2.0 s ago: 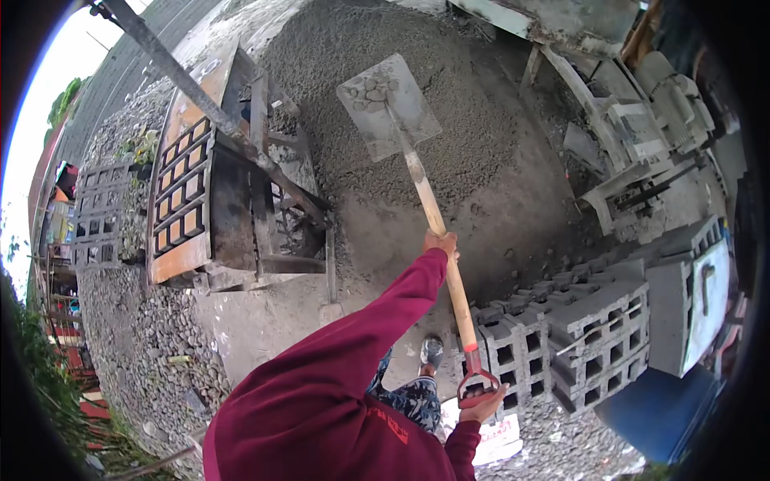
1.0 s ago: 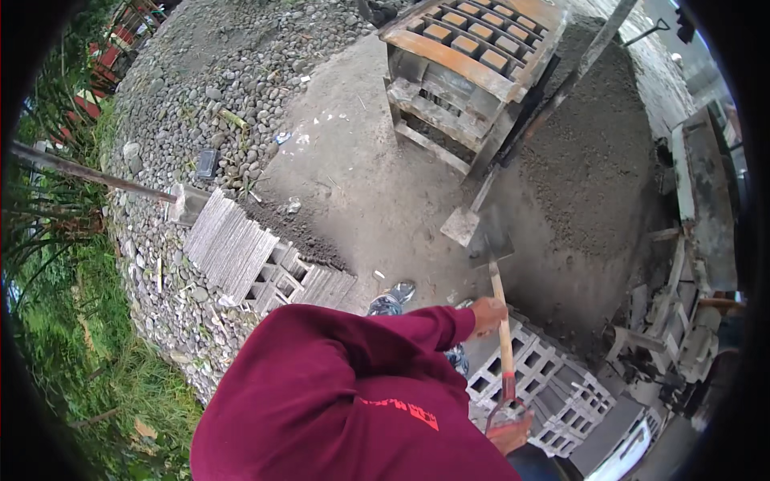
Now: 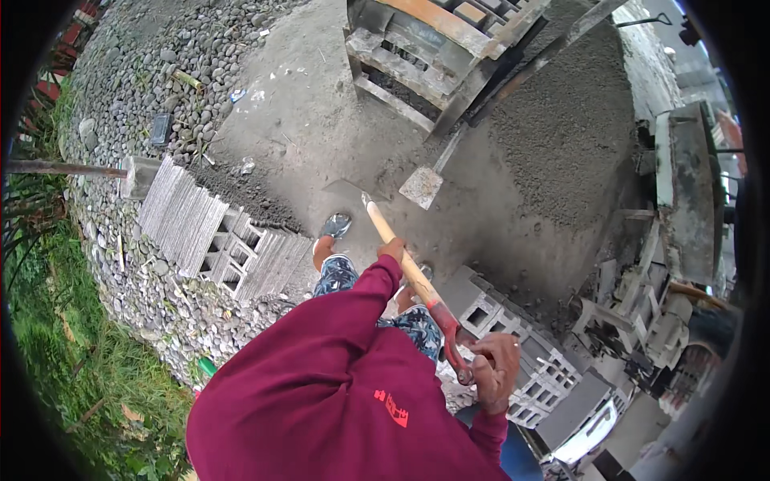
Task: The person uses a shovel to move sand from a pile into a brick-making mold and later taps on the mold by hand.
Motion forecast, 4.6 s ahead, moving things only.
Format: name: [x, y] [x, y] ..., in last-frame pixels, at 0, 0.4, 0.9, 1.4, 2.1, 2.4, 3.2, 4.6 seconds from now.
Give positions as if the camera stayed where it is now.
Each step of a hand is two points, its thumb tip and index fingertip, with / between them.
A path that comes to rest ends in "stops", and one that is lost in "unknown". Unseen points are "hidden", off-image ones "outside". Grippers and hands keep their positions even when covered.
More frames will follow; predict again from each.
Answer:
wooden-shafted shovel with red D-handle: [395, 250] [313, 128] [331, 190] [365, 230] [357, 269] [343, 281] [375, 277] [369, 167]
left hand: [404, 239]/[402, 242] [326, 125]/[328, 134] [347, 196]/[346, 202] [373, 243]/[369, 246] [363, 283]/[359, 285] [353, 304]/[348, 308] [383, 297]/[374, 294] [364, 195]/[360, 198]
right hand: [474, 360]/[481, 347] [355, 194]/[361, 190] [378, 292]/[380, 289] [361, 359]/[361, 352] [348, 400]/[347, 392] [330, 414]/[327, 411] [327, 396]/[332, 392] [328, 240]/[323, 243]

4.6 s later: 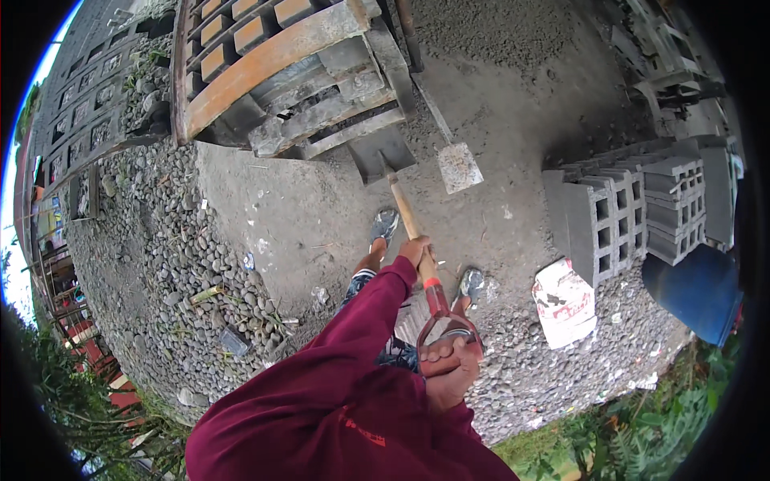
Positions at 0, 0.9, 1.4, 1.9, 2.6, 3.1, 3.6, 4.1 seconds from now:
wooden-shafted shovel with red D-handle: [410, 226] [402, 172] [391, 175] [390, 212] [397, 198] [397, 193] [383, 188] [391, 190]
left hand: [429, 237]/[428, 243] [398, 184]/[396, 188] [390, 190]/[389, 193] [393, 228]/[389, 232] [396, 211]/[393, 215] [393, 213]/[390, 216] [383, 194]/[380, 198] [392, 200]/[391, 202]
right hand: [463, 343]/[460, 346] [416, 274]/[413, 278] [412, 276]/[403, 276] [416, 329]/[398, 330] [414, 303]/[408, 306] [416, 293]/[412, 296] [401, 280]/[399, 283] [417, 287]/[410, 291]

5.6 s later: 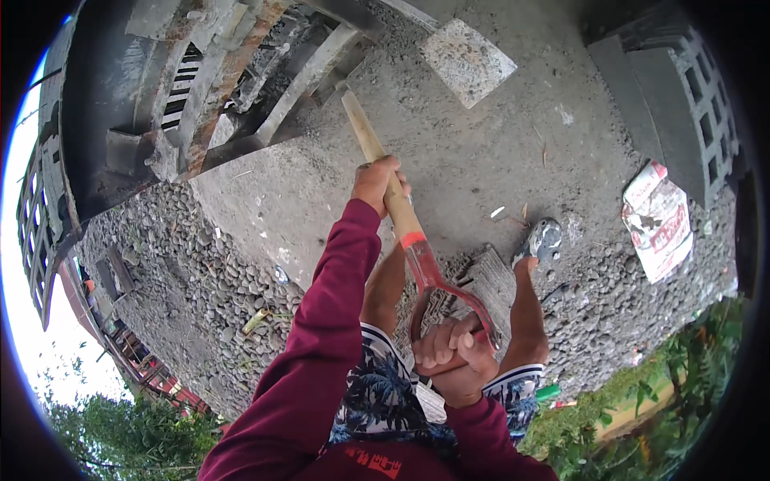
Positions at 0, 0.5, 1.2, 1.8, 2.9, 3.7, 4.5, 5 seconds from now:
wooden-shafted shovel with red D-handle: [372, 147] [361, 136] [327, 140] [263, 137] [334, 128] [347, 167] [330, 131] [333, 131]
left hand: [397, 150]/[395, 153] [384, 145]/[382, 150] [362, 154]/[363, 158] [328, 145]/[330, 150] [348, 146]/[347, 150] [362, 177]/[362, 183] [348, 132]/[349, 140] [345, 134]/[345, 142]
right hand: [470, 341]/[463, 343] [456, 306]/[452, 309] [423, 328]/[423, 336] [322, 372]/[332, 397] [387, 292]/[385, 296] [414, 340]/[418, 349] [426, 260]/[427, 264] [433, 286]/[432, 293]

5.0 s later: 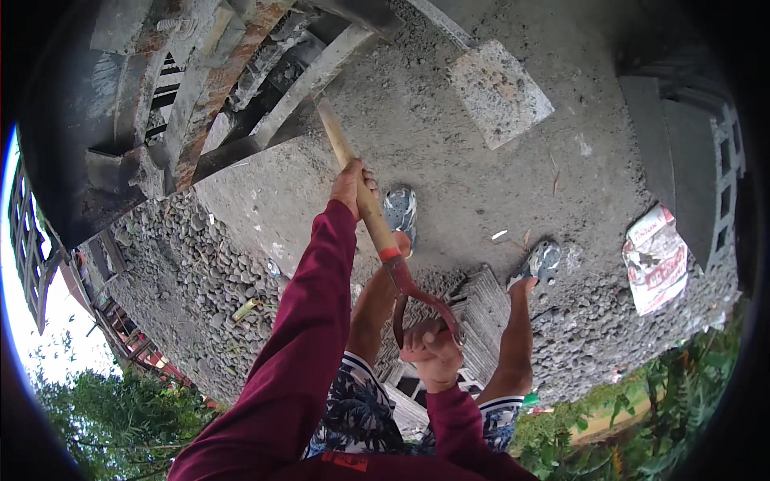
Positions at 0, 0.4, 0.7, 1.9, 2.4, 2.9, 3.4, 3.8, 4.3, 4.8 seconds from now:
wooden-shafted shovel with red D-handle: [345, 156] [379, 175] [428, 240] [614, 432] [553, 441] [309, 405] [230, 383] [210, 364] [152, 311] [113, 241]
left hand: [357, 153]/[356, 161] [389, 165]/[388, 171] [450, 230]/[447, 236] [626, 370]/[619, 371] [593, 368]/[591, 366] [345, 350]/[361, 342] [255, 344]/[260, 340] [229, 335]/[235, 332] [165, 293]/[168, 292] [122, 231]/[127, 230]
right hand: [431, 338]/[429, 341] [488, 384]/[482, 388] [547, 423]/[537, 427] outside unknown

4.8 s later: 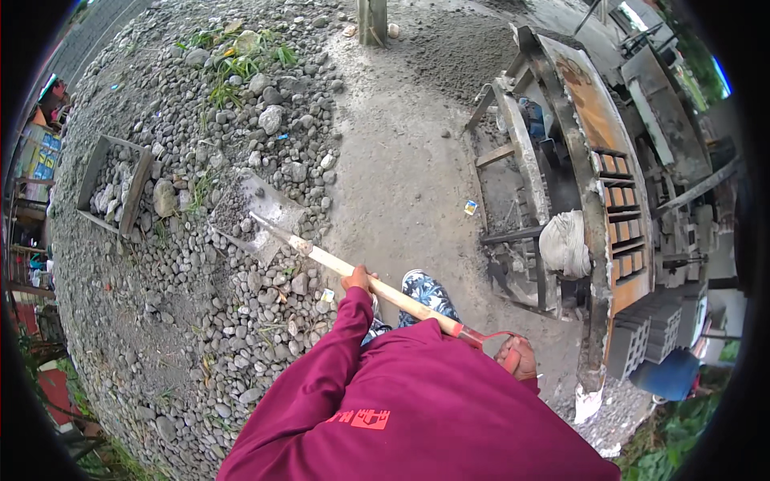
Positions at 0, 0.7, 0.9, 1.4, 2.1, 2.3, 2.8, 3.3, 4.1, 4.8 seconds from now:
wooden-shafted shovel with red D-handle: [342, 268] [390, 104] [391, 89] [410, 38] outside outside outside outside outside outside
left hand: [364, 269]/[365, 272] [400, 127]/[399, 132] [399, 114]/[397, 119] [416, 61]/[414, 66] outside [443, 1]/[441, 5] outside outside outside outside
right hand: [518, 339]/[510, 349] [478, 231]/[463, 234] [470, 179]/[455, 185] [458, 66]/[444, 66] outside outside outside outside outside outside

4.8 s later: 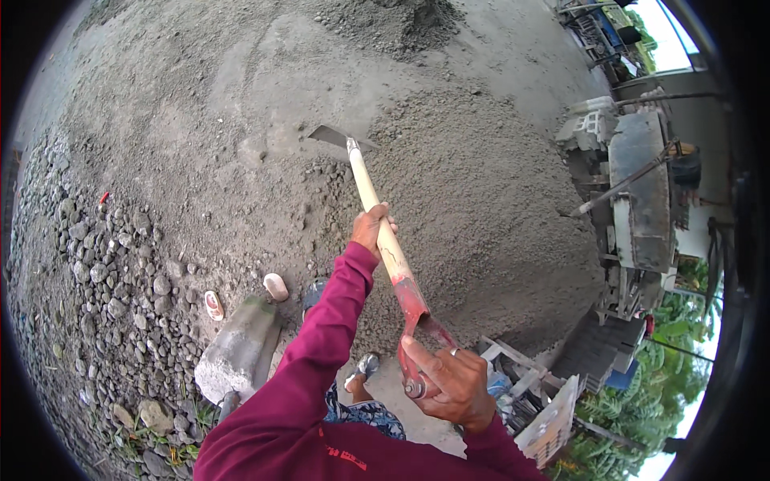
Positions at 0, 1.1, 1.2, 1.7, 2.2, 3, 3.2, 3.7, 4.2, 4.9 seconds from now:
wooden-shafted shovel with red D-handle: [374, 212] [353, 285] [365, 274] [360, 373] [344, 360] [354, 399] [370, 409] [369, 450] [370, 458] [374, 465]
left hand: [385, 205]/[386, 208] [367, 273]/[366, 274] [374, 261]/[373, 263] [364, 363]/[353, 363] [347, 342]/[334, 339] [360, 384]/[350, 380] [370, 387]/[363, 389] [373, 447]/[369, 445] [377, 456]/[370, 452] [377, 461]/[374, 461]
right hand: [412, 384]/[408, 341] [457, 428]/[484, 388] [464, 403]/[453, 380] [441, 458]/[426, 452] [407, 444]/[394, 435] [407, 477]/[395, 475] [407, 475]/[400, 478] outside outside outside

